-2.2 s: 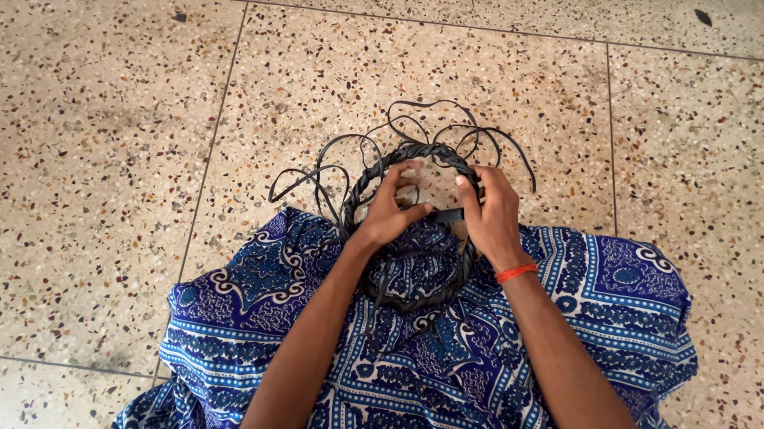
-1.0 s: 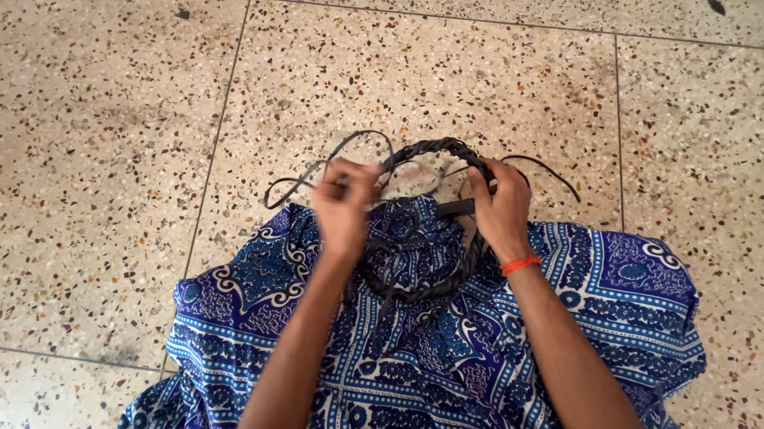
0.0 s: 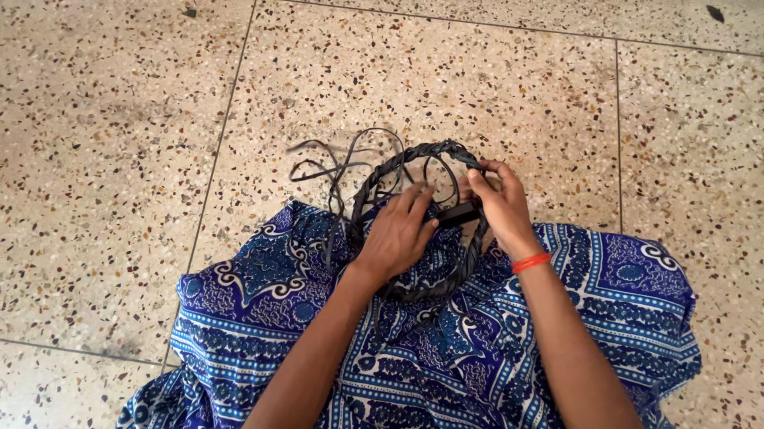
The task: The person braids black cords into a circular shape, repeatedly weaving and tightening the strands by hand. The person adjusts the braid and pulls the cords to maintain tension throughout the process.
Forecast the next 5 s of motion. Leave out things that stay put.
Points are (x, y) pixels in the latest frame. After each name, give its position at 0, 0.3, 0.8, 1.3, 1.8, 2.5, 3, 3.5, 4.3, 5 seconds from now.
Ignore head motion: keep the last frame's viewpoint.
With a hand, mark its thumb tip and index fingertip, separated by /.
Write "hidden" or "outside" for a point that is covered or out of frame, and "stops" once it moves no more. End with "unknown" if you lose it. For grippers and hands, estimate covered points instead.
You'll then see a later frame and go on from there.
black braided ring: (420, 220) (410, 224) (425, 222) (419, 226) (418, 226) (399, 226) (403, 224) (408, 225) (416, 229) (423, 230)
loose black cords: (356, 176) (354, 170) (346, 166) (299, 167) (319, 173) (271, 129) (548, 191) (526, 188) (580, 183) (561, 170)
left hand: (437, 222)/(430, 180) (444, 217)/(437, 192) (358, 177)/(366, 172) (271, 168)/(258, 166) (337, 205)/(342, 202) (255, 86)/(247, 97) (561, 226)/(553, 208) (576, 399)/(600, 383) (361, 217)/(351, 193) (369, 219)/(367, 188)
right hand: (471, 171)/(471, 166) (461, 177)/(458, 168) (474, 177)/(477, 169) (456, 195)/(478, 169) (451, 197)/(475, 169) (441, 199)/(460, 171) (433, 207)/(450, 187) (434, 182)/(439, 179) (577, 149)/(568, 135) (551, 171)/(539, 163)

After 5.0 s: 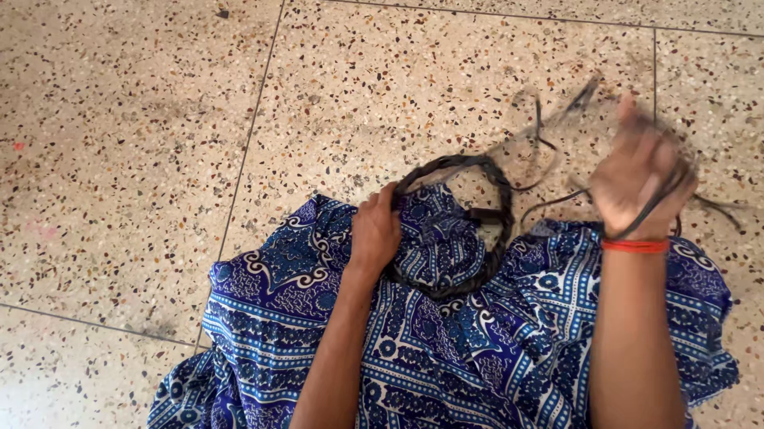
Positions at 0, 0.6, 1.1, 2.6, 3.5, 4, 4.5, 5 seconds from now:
black braided ring: (449, 225) (454, 231) (451, 231) (470, 237) (474, 239) (469, 237) (469, 237) (459, 236)
loose black cords: (597, 167) (584, 173) (610, 182) stops
left hand: (395, 213)/(394, 182) (407, 205)/(398, 185) (418, 197)/(408, 181) (447, 209)/(439, 200) (436, 211)/(434, 204) (419, 201)/(423, 177) (414, 195)/(420, 186) (410, 192)/(425, 189)
right hand: (586, 168)/(574, 159) (634, 141)/(628, 144) (465, 185)/(465, 144) (457, 182)/(468, 168) (478, 182)/(483, 169) (475, 194)/(484, 164) (468, 192)/(483, 163) (463, 188)/(470, 179)

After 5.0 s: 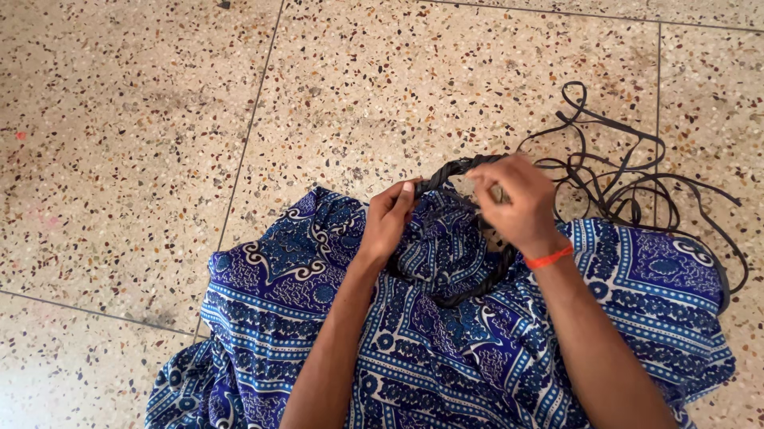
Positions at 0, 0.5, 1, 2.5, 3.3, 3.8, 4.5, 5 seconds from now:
black braided ring: (460, 229) (464, 227) (463, 226) (469, 237) (473, 235) (481, 234) (444, 207) (466, 211)
loose black cords: (618, 174) (618, 174) (618, 174) (620, 173) (619, 172) (617, 173) (603, 173) (592, 175)
left hand: (410, 184)/(425, 181) (414, 192)/(431, 176) (424, 192)/(418, 174) (434, 197)/(434, 182) (458, 209)/(447, 201) (457, 210)/(457, 178) (367, 180)/(360, 152) (390, 189)/(384, 162)
right hand: (463, 179)/(471, 170) (453, 189)/(454, 184) (451, 192)/(455, 187) (456, 188)/(464, 176) (464, 175)/(487, 163) (486, 164)/(502, 153) (495, 171)/(500, 150) (494, 186)/(480, 173)

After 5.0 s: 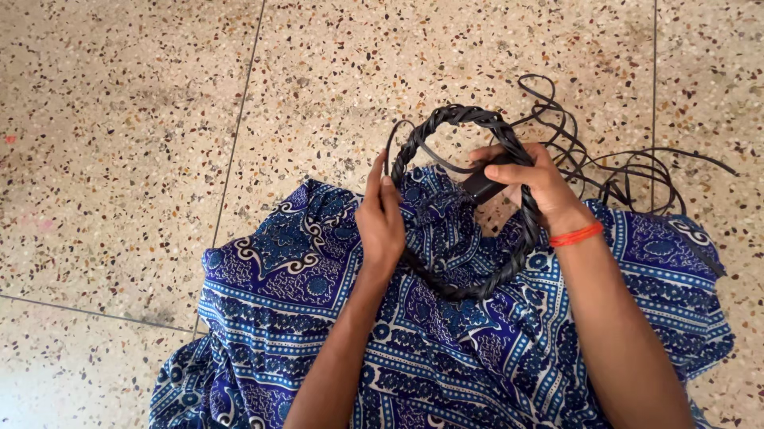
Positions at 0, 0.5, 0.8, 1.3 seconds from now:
left hand: (385, 180)/(378, 154) (419, 184)/(422, 155) (437, 201)/(455, 179) (339, 162)/(338, 162)
right hand: (489, 175)/(476, 162) (474, 175)/(464, 170) (475, 174)/(462, 171) (476, 168)/(485, 159)

